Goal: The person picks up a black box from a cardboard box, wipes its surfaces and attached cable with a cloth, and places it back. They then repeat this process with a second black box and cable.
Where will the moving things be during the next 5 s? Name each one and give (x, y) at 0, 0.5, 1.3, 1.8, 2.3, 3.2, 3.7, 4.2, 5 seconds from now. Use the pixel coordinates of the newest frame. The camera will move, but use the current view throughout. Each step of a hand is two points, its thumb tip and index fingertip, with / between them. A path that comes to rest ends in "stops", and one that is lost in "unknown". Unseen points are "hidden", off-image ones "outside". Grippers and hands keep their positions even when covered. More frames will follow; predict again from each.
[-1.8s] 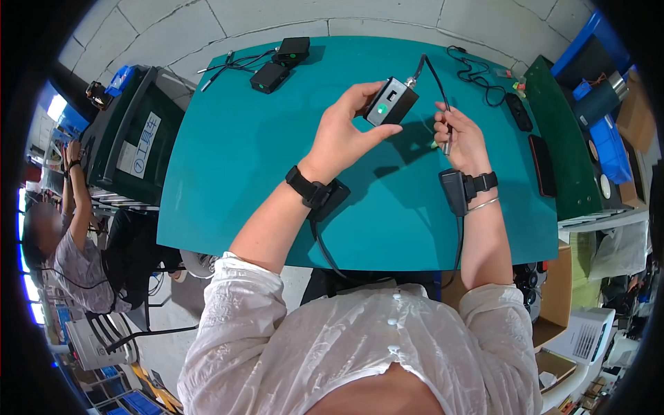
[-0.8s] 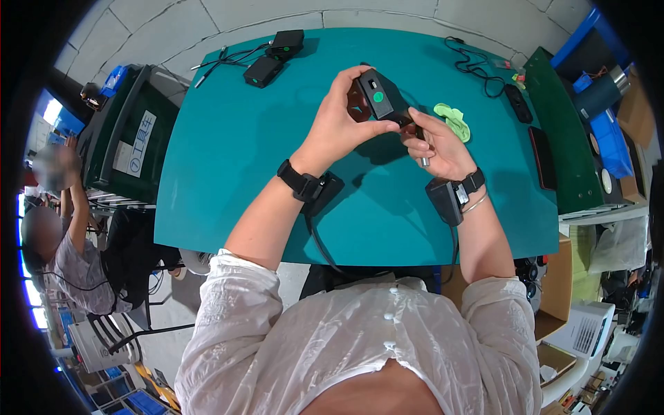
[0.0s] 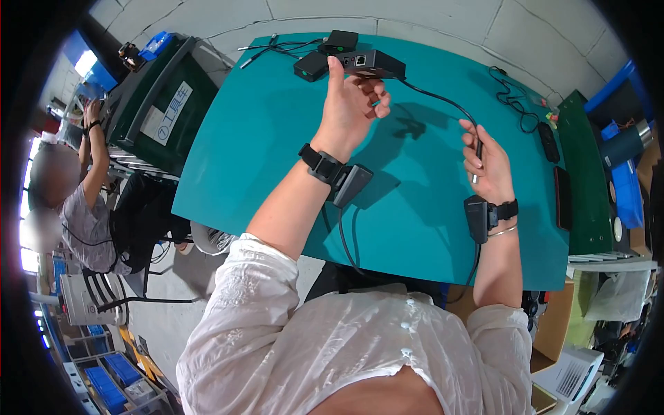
black box with attached cable: (373, 64) (381, 83) (382, 93) (375, 87) (358, 79) (356, 61) (401, 88) (392, 80) (420, 155)
left hand: (326, 57)/(378, 79) (356, 67)/(379, 74) (360, 83)/(374, 91) (354, 80)/(365, 86) (325, 77)/(335, 77) (326, 67)/(332, 62) (375, 91)/(376, 65) (367, 69)/(373, 58) (408, 115)/(422, 122)
right hand: (481, 127)/(463, 126) (517, 126)/(501, 111) (562, 145)/(544, 107) (535, 133)/(523, 123) (510, 125)/(506, 115) (533, 134)/(532, 112) (536, 134)/(535, 124) (452, 136)/(462, 119) (450, 156)/(447, 146)

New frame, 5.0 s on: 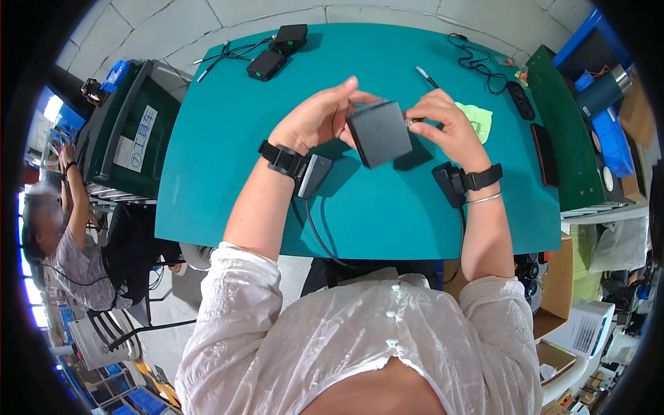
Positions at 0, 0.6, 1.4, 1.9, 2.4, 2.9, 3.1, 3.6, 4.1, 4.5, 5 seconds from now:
black box with attached cable: (380, 133) (373, 107) (378, 144) (313, 79) (300, 71) (321, 72) (300, 64) (347, 64) (401, 122) (385, 203) (452, 101)
left hand: (359, 95)/(377, 99) (360, 87)/(374, 99) (366, 142)/(387, 113) (299, 67)/(307, 68) (278, 65)/(286, 63) (309, 66)/(310, 59) (285, 60)/(294, 56) (321, 63)/(334, 56) (364, 107)/(375, 87) (355, 85)/(357, 64) (325, 98)/(318, 101)
right hand: (411, 129)/(407, 119) (404, 116)/(396, 91) (445, 89)/(417, 74) (487, 87)/(474, 77) (451, 89)/(447, 72) (443, 91)/(443, 71) (447, 96)/(444, 89) (391, 112)/(376, 105) (430, 98)/(411, 92) (382, 187)/(359, 175) (470, 86)/(461, 77)

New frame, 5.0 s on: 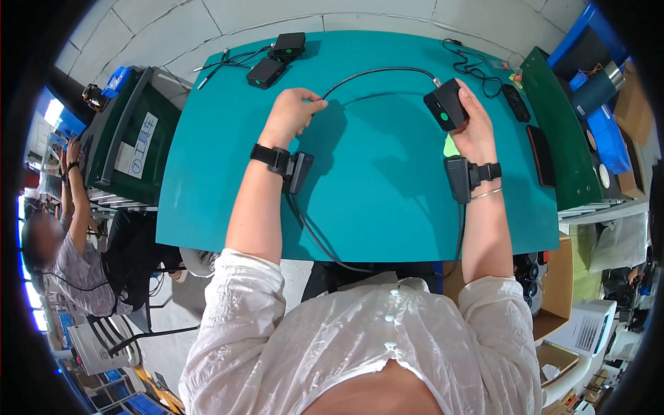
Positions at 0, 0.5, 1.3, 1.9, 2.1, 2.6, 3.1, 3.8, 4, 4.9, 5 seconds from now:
black box with attached cable: (447, 106) (449, 104) (439, 103) (456, 114) (452, 115) (454, 112) (439, 125) (440, 108) (432, 105) (395, 110) (389, 110)
left hand: (323, 105)/(317, 108) (334, 85)/(345, 89) (316, 84)/(324, 72) (311, 83)/(318, 65) (314, 81)/(319, 63) (273, 70)/(283, 68) (266, 68)/(286, 77) (267, 76)/(277, 75) (275, 77)/(281, 74) (367, 95)/(377, 105) (371, 100)/(378, 107)
right hand: (463, 90)/(455, 82) (464, 95)/(457, 97) (459, 96)/(451, 88) (470, 96)/(447, 81) (466, 96)/(443, 82) (468, 92)/(459, 94) (444, 102)/(438, 103) (452, 100)/(444, 98) (447, 100)/(440, 101) (408, 105)/(421, 106) (409, 105)/(415, 108)

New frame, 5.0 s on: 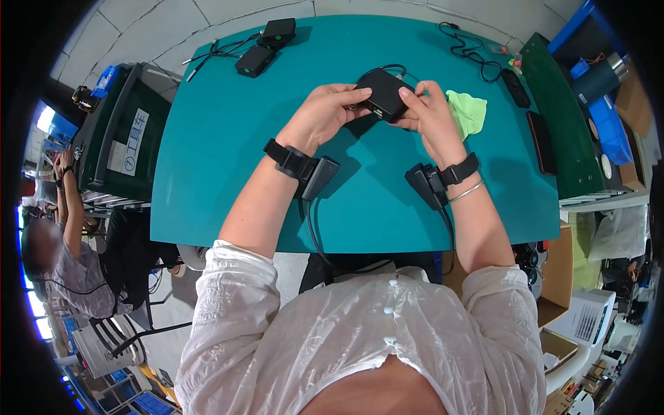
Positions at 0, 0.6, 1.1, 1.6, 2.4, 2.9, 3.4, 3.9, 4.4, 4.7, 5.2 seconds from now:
black box with attached cable: (383, 94) (361, 108) (313, 84) (286, 82) (324, 76) (354, 86) (299, 73) (315, 78) (345, 75) (368, 83) (353, 58)
left hand: (363, 83)/(372, 91) (349, 88)/(360, 88) (299, 66)/(304, 68) (268, 71)/(271, 73) (304, 64)/(314, 55) (338, 90)/(337, 62) (282, 71)/(291, 67) (302, 75)/(313, 73) (321, 68)/(333, 73) (353, 81)/(357, 87) (344, 71)/(340, 45)
right hand: (405, 88)/(411, 92) (437, 80)/(422, 75) (486, 75)/(474, 70) (455, 72)/(445, 71) (428, 78)/(412, 66) (428, 78)/(413, 64) (453, 84)/(463, 77) (477, 83)/(486, 88) (436, 86)/(430, 82) (424, 94)/(422, 83) (424, 89)/(432, 68)

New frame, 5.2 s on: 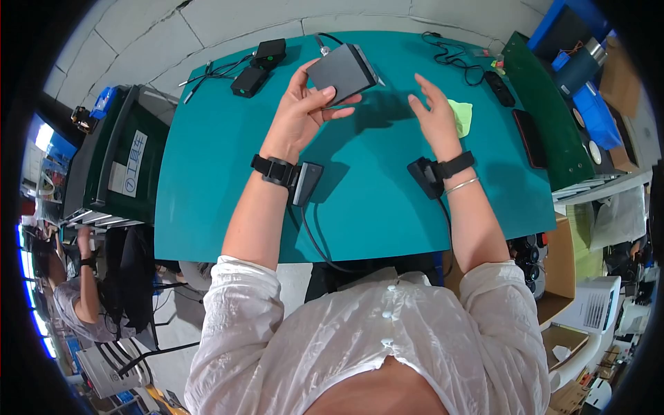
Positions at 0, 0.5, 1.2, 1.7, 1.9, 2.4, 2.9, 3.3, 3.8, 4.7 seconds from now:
black box with attached cable: (341, 75) (408, 137) (575, 328) (511, 310) (505, 310) (507, 305) hidden hidden hidden hidden
black box with attached cable: (271, 50) (271, 50) (271, 50) (271, 50) (271, 50) (271, 50) (271, 50) (271, 50) (272, 49) (386, 108)
left hand: (334, 87)/(329, 63) (383, 152)/(398, 118) (322, 109)/(365, 103) (313, 94)/(344, 89) (321, 98)/(352, 92) (327, 99)/(349, 90) (332, 87)/(341, 77) (247, 73)/(229, 68) (290, 55)/(259, 49) (375, 132)/(352, 67)
right hand: (409, 99)/(416, 78) (395, 169)/(417, 112) (582, 343)/(582, 310) (512, 303)/(516, 313) (494, 307)/(502, 313) (489, 315)/(494, 315) (528, 287)/(527, 292) (562, 182)/(559, 186) (391, 81)/(388, 85) (400, 100)/(386, 89)

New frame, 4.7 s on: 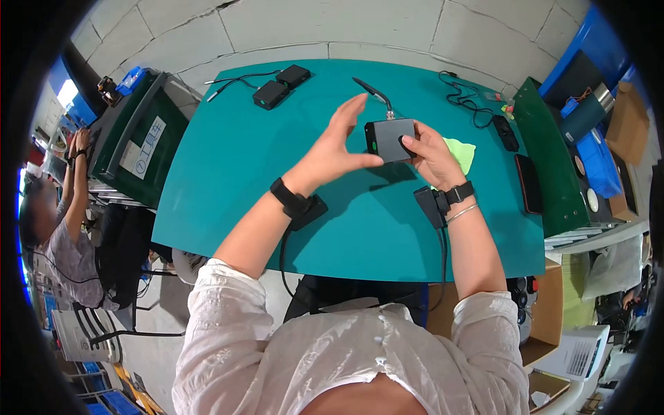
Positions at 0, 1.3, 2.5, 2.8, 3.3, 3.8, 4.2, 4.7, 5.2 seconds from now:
black box with attached cable: (392, 140) (366, 145) (332, 149) (342, 144) (358, 136) (353, 138) (355, 143) (353, 149) (360, 164)
light green cloth: (461, 155) (419, 157) (338, 115) (346, 134) (382, 134) (391, 149) (376, 124) (364, 111) (350, 119)
left hand: (377, 161)/(365, 98) (359, 138)/(365, 122) (334, 123)/(366, 123) (327, 126)/(357, 116) (325, 120)/(355, 116) (355, 137)/(359, 120) (364, 152)/(364, 126) (364, 160)/(364, 141) (353, 141)/(371, 136)
right hand: (405, 134)/(394, 122) (421, 145)/(420, 141) (365, 156)/(348, 132) (382, 159)/(359, 147) (385, 146)/(388, 114) (393, 154)/(386, 140) (384, 145)/(379, 128) (370, 159)/(353, 133) (376, 160)/(356, 131)

